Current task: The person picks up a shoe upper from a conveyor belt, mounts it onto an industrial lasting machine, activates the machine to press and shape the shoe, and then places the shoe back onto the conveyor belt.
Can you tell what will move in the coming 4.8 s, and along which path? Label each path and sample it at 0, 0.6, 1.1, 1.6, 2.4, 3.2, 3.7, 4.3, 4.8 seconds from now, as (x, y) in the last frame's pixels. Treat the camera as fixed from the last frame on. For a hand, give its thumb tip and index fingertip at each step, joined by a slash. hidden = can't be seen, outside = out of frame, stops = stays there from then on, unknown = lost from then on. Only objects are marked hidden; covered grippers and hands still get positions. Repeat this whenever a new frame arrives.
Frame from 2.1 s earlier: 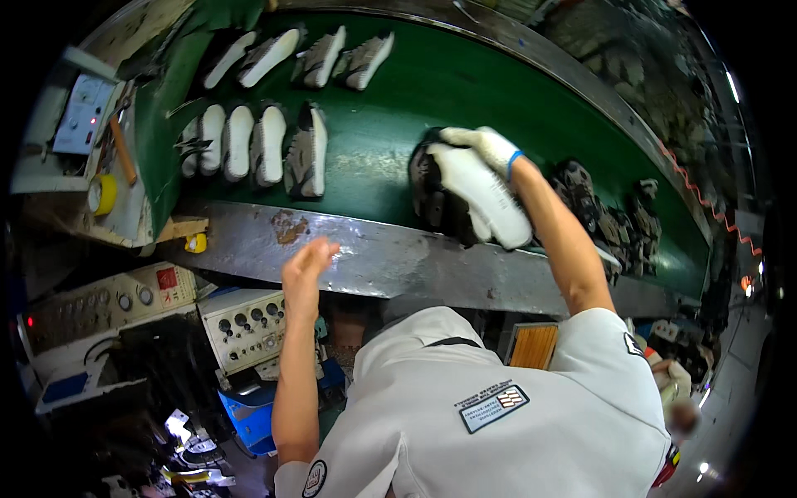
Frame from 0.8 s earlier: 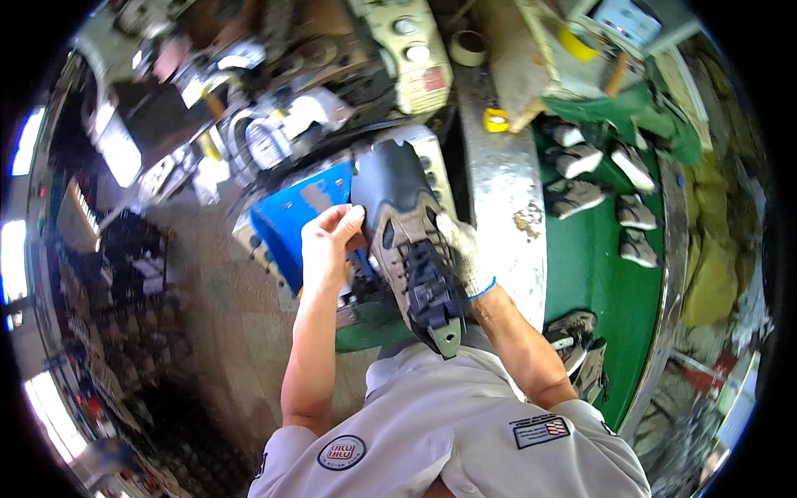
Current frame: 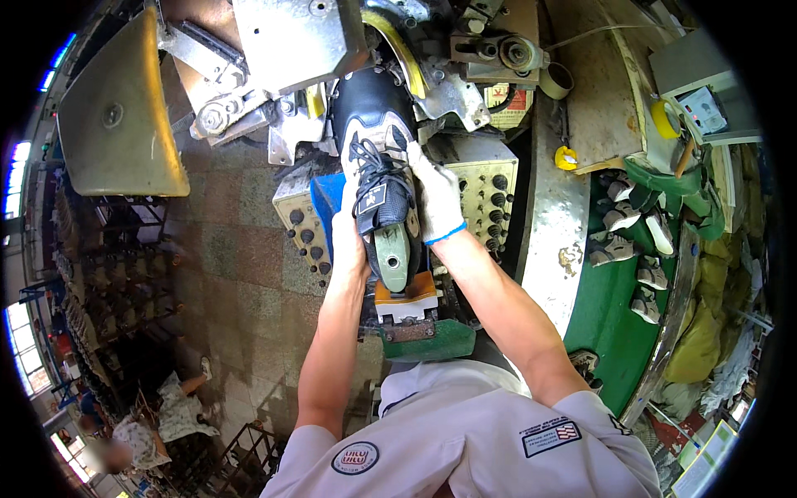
grey and black sneaker on a last: (380, 177) (378, 176) (379, 178) (376, 181) (378, 177) (389, 187) (382, 197) stops
grey and black sneaker on a last: hidden hidden hidden hidden hidden hidden (400, 248) (345, 317) (476, 340)
left hand: (348, 188)/(369, 179) (355, 185)/(380, 194) (364, 191)/(371, 179) (353, 192)/(369, 199) (356, 187)/(369, 201) (353, 197)/(364, 193) (410, 272)/(395, 267) (341, 356)/(326, 323) (462, 341)/(498, 308)
right hand: (415, 145)/(392, 149) (421, 156)/(395, 168) (418, 154)/(399, 162) (418, 163)/(395, 174) (420, 163)/(400, 169) (436, 162)/(416, 176) (540, 245)/(526, 238) (515, 261)/(494, 242) (564, 296)/(521, 280)

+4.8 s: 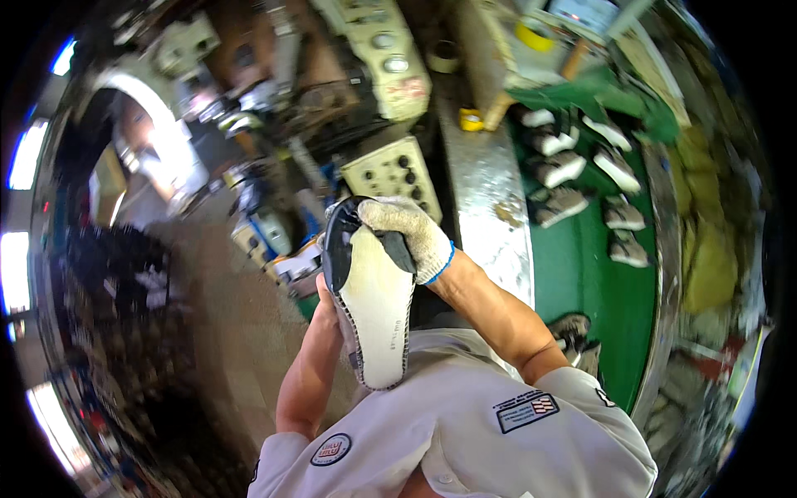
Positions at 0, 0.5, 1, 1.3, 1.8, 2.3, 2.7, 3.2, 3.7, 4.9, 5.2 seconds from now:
grey and black sneaker on a last: (259, 212) (259, 212) hidden hidden hidden hidden hidden hidden hidden (368, 266) (476, 263)
grey and black sneaker on a last: (371, 293) (553, 304) (599, 292) stops
grey and black sneaker on a last: (562, 205) (562, 205) (553, 217) (496, 230) (293, 212) (258, 188) (263, 188) (258, 188) (255, 209) (255, 209) hidden
left hand: (345, 290)/(373, 257) (458, 239)/(454, 226) (410, 245)/(408, 238) (422, 187)/(423, 180) (268, 205)/(267, 199) (248, 193)/(259, 187) (256, 199)/(278, 194) (260, 200)/(276, 194) (277, 229)/(279, 223) (312, 270)/(323, 239) (480, 233)/(481, 228)
right hand: (367, 211)/(339, 214) (570, 247)/(570, 259) (554, 220)/(555, 216) (516, 229)/(492, 218) (323, 187)/(316, 184) (285, 171)/(281, 166) (291, 170)/(286, 170) (291, 168)/(285, 176) (332, 172)/(334, 173) (369, 217)/(353, 205) (514, 220)/(503, 204)

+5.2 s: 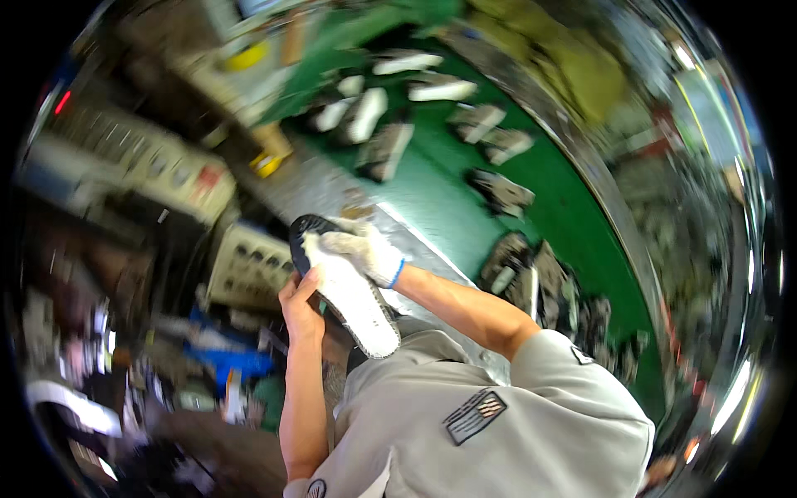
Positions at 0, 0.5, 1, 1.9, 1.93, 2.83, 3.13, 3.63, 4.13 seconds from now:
grey and black sneaker on a last: (345, 286) (470, 237) stops
grey and black sneaker on a last: (507, 144) (505, 147) (483, 164) (173, 378) (170, 380) (167, 363) (166, 362) (176, 369) (170, 373)
left hand: (317, 269)/(320, 259) (337, 281)/(332, 280) (339, 267)/(336, 262) (174, 383)/(163, 372) (171, 384)/(160, 374) (169, 369)/(182, 351) (171, 367)/(185, 355) (176, 366)/(181, 352) (286, 352)/(271, 353)
right hand: (329, 239)/(317, 228) (495, 146)/(510, 163) (498, 176)/(482, 169) (173, 347)/(173, 342) (170, 348)/(169, 343) (169, 333)/(171, 336) (169, 331)/(171, 336) (169, 325)/(172, 330) (257, 290)/(264, 277)

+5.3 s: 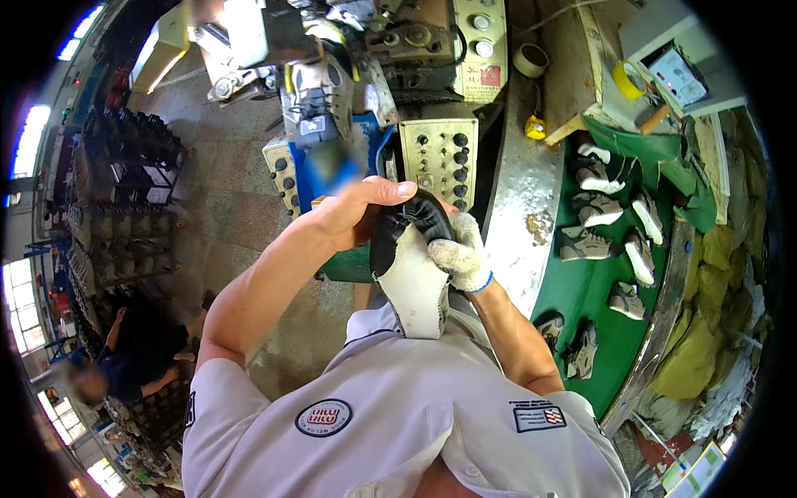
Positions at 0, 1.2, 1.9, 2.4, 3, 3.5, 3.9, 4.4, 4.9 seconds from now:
grey and black sneaker on a last: (413, 261) (445, 269) (536, 300) (561, 358) stops
grey and black sneaker on a last: (587, 245) (587, 245) (587, 245) (583, 255) (467, 195) (336, 134) (322, 110) (329, 118) (328, 125)
left hand: (413, 183)/(439, 209) (480, 238)/(484, 227) (523, 225)/(520, 229) (453, 249)/(452, 251) (437, 147)/(444, 144) (305, 127)/(307, 117) (302, 113)/(307, 104) (321, 130)/(333, 124) (322, 129)/(331, 126)
right hand: (431, 248)/(415, 234) (475, 262)/(464, 234) (591, 272)/(573, 278) (576, 248)/(574, 254) (492, 208)/(473, 196) (370, 127)/(366, 118) (350, 108)/(347, 100) (357, 111)/(347, 110) (356, 106)/(347, 112)

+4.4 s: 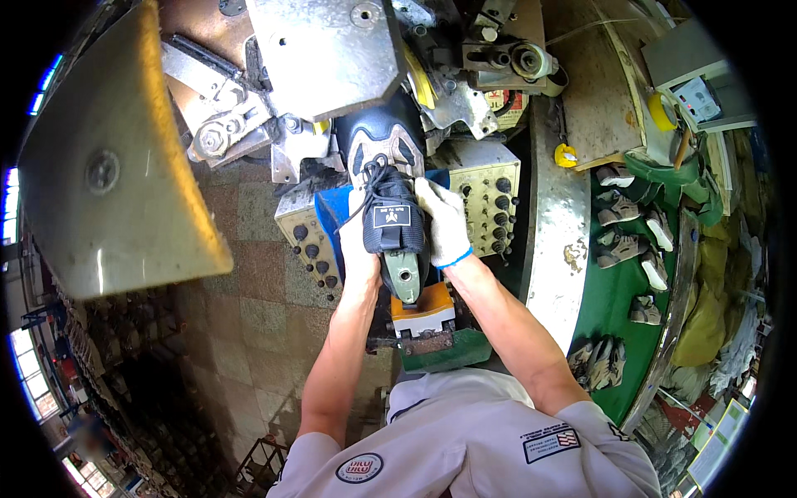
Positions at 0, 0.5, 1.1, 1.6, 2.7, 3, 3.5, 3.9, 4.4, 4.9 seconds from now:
grey and black sneaker on a last: hidden hidden (388, 268) (358, 311) (514, 322) (521, 298) (508, 304) (512, 307) (521, 311) (532, 331)
left hand: (369, 206)/(382, 196) (371, 205)/(381, 199) (409, 290)/(387, 292) (365, 347)/(350, 329) (574, 338)/(576, 314) (564, 280)/(565, 282) (549, 284)/(544, 287) (569, 299)/(560, 303) (578, 306)/(570, 307) (600, 320)/(590, 309)
right hand: (419, 183)/(402, 180) (419, 178)/(403, 183) (544, 243)/(527, 231) (521, 280)/(510, 250) (524, 366)/(577, 316) (533, 353)/(582, 310) (543, 316)/(535, 302) (545, 299)/(524, 287) (554, 298)/(540, 289) (579, 315)/(569, 302)

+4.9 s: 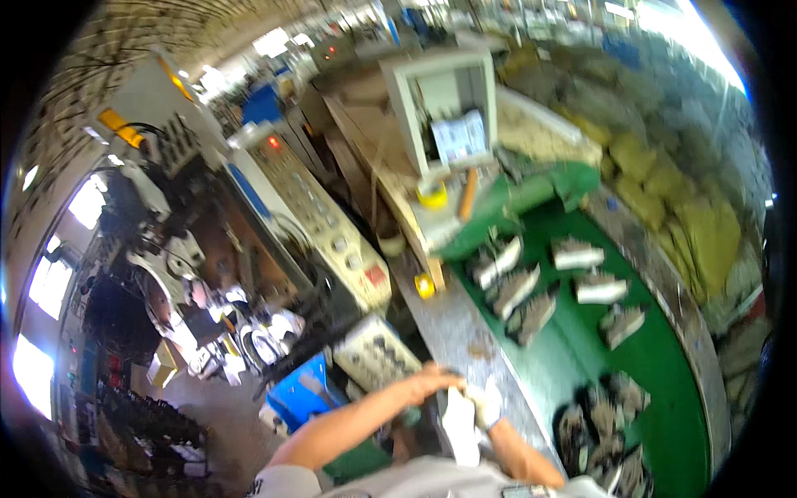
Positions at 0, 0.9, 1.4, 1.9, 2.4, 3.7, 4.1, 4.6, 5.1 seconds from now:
grey and black sneaker on a last: (457, 423) (458, 422) (470, 409) (620, 397) (618, 387) hidden hidden hidden hidden
grey and black sneaker on a last: (621, 325) (621, 325) (621, 325) (621, 325) (621, 323) (318, 392) (279, 384) stops
left hand: (463, 380)/(462, 378) (464, 371)/(469, 371) (486, 370)/(489, 366) (465, 396)/(463, 398) (442, 410)/(440, 414) (286, 384)/(287, 379) (249, 381)/(252, 374) (266, 388)/(283, 382) (269, 386)/(289, 386)
right hand: (464, 388)/(455, 384) (472, 387)/(461, 385) (500, 371)/(490, 370) (614, 381)/(632, 383) (621, 337)/(634, 348) (326, 374)/(324, 369) (279, 366)/(280, 359) (285, 364)/(283, 366) (288, 364)/(285, 371)

